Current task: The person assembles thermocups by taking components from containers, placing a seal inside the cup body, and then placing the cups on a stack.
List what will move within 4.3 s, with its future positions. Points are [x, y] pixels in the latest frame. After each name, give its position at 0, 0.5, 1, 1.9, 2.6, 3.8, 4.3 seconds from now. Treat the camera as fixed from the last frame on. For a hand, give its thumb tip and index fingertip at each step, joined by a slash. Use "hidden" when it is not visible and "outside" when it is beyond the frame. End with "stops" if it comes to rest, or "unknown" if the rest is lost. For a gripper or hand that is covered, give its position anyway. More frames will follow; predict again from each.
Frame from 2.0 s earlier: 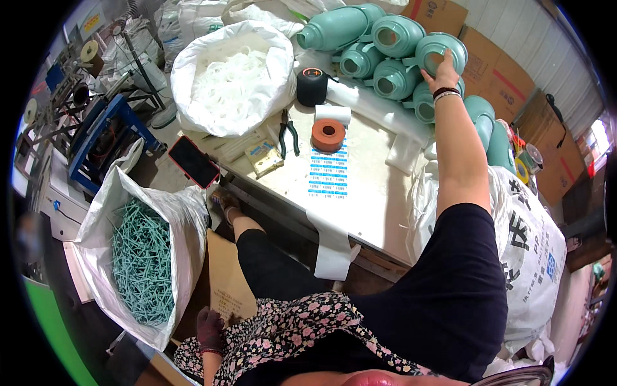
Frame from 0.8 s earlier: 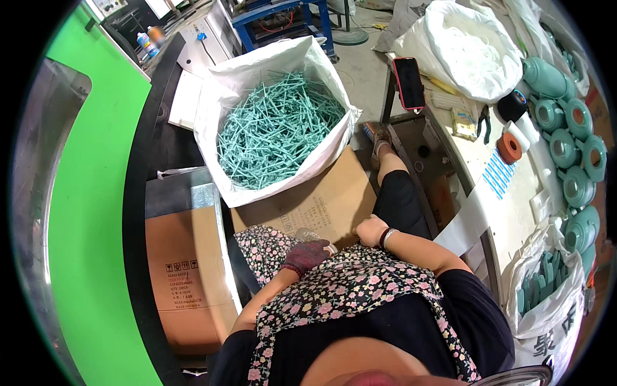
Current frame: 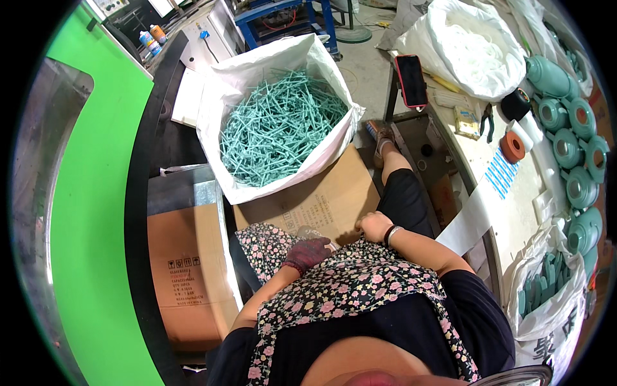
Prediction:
mint green thermos body: hidden hidden hidden hidden hidden [156, 266] [167, 305]
left hand: [332, 251]/[328, 242] [331, 252]/[328, 244] [312, 238]/[307, 228] [216, 263]/[212, 256] [253, 284]/[253, 280] [200, 261]/[191, 261] [177, 303]/[168, 298]
right hand: [365, 234]/[359, 231] [366, 232]/[360, 229] [365, 231]/[360, 230] [363, 227]/[361, 224] [373, 197]/[371, 192] [434, 198]/[444, 203] [449, 201]/[451, 199]

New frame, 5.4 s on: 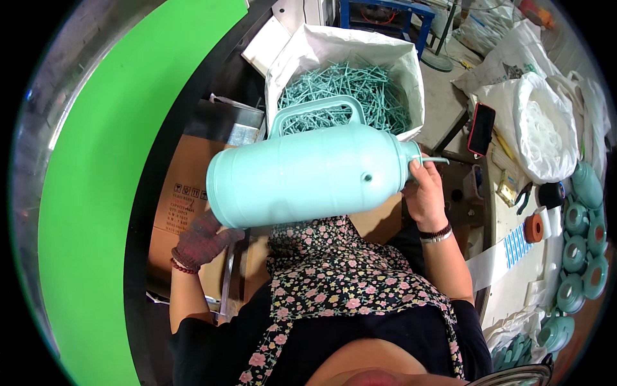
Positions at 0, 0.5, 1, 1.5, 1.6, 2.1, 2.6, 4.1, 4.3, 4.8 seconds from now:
mint green thermos body: [310, 176] [310, 222] [326, 214] [298, 23] [327, 51] [418, 157] [407, 162] [314, 141] [333, 168] [449, 248]
thin green plastic sprue: [433, 159] [393, 185] [412, 220] hidden hidden hidden hidden hidden hidden hidden
small blue and white sticker: hidden hidden hidden hidden hidden [504, 249] [442, 199] hidden hidden hidden
left hand: [231, 232]/[226, 203] [272, 173]/[281, 158] [303, 179]/[307, 153] [268, 46]/[267, 37] [269, 50]/[277, 45] [320, 162]/[344, 164] [339, 183]/[357, 186] [217, 176]/[236, 159] [240, 182]/[242, 163] [362, 295]/[391, 217]
right hand: [414, 161]/[407, 149] [361, 228]/[379, 200] [386, 251]/[400, 226] [509, 276]/[512, 273] [501, 283]/[505, 280] [500, 250]/[505, 247] [446, 206]/[446, 200] [532, 156]/[537, 155] [533, 150]/[535, 153] [406, 180]/[406, 180]

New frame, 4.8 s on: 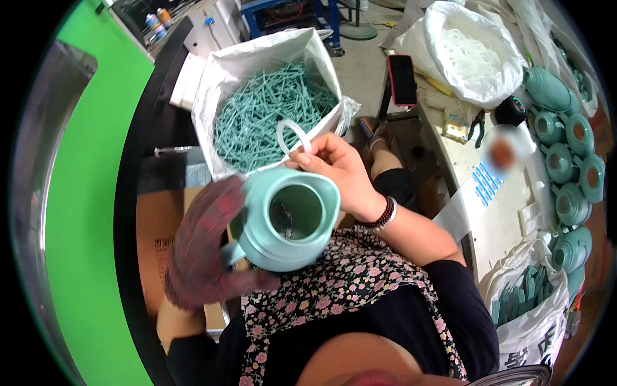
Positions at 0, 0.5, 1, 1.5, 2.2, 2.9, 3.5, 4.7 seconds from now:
mint green thermos body: [284, 218] [274, 236] [277, 236] [320, 259] [252, 196] [263, 207] [268, 222] [285, 219]
white seal ring: [293, 140] [281, 218] [282, 238] [325, 272] hidden hidden hidden hidden
mint green arched carry handle: hidden hidden hidden hidden hidden [387, 159] [239, 66] [204, 111]
left hand: [280, 280]/[259, 203] [268, 266]/[268, 216] [275, 278]/[281, 248] [299, 295]/[315, 270] [193, 165]/[189, 154] [227, 216]/[228, 204] [258, 239]/[250, 217] [198, 197]/[204, 166]
right hand: [299, 159]/[303, 158] [322, 243]/[313, 228] [314, 256]/[309, 245] [359, 290]/[367, 270] [534, 253]/[536, 253] [437, 69]/[428, 78] [272, 55]/[275, 75] [307, 156]/[293, 161]

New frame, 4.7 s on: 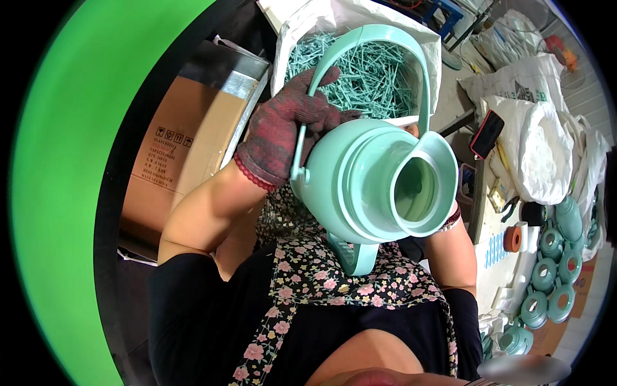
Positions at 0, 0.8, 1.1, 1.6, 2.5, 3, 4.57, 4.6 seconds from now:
mint green thermos body: [371, 181] [365, 152] [380, 169] [426, 175] [544, 363] [545, 336] stops
mint green arched carry handle: [371, 35] [379, 5] [407, 22] [377, 163] hidden hidden hidden hidden
left hand: [323, 104]/[340, 79] [326, 67]/[337, 55] [347, 75]/[344, 62] [297, 110]/[321, 111] [361, 193]/[361, 188] [351, 204]/[350, 197] [353, 207]/[350, 203] [353, 206]/[349, 203]
right hand: [411, 139]/[399, 135] [474, 123]/[475, 92] [388, 202]/[466, 122] [488, 223]/[516, 161] [543, 354]/[528, 366] [529, 358]/[520, 357] [511, 330]/[486, 328] [511, 348]/[486, 348]

